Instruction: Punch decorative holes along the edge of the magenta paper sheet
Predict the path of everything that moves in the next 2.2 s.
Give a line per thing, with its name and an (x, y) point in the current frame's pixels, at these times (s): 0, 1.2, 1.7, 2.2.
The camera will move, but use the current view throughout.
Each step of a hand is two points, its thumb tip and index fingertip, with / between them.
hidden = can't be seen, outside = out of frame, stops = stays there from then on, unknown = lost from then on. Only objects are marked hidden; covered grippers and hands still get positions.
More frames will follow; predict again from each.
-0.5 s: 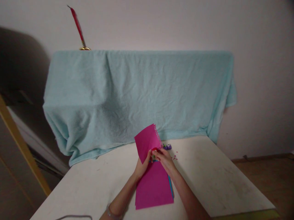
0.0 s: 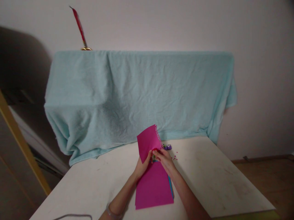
left hand: (151, 153)/(153, 159) (157, 156)/(159, 160) (154, 156)/(152, 158) unknown

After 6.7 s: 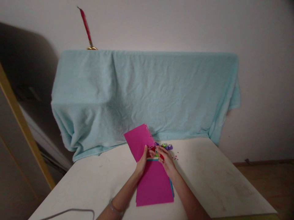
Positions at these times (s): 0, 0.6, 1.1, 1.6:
right hand: (158, 149)/(157, 147) (157, 150)/(156, 154) (159, 147)/(158, 155) (161, 146)/(160, 153)

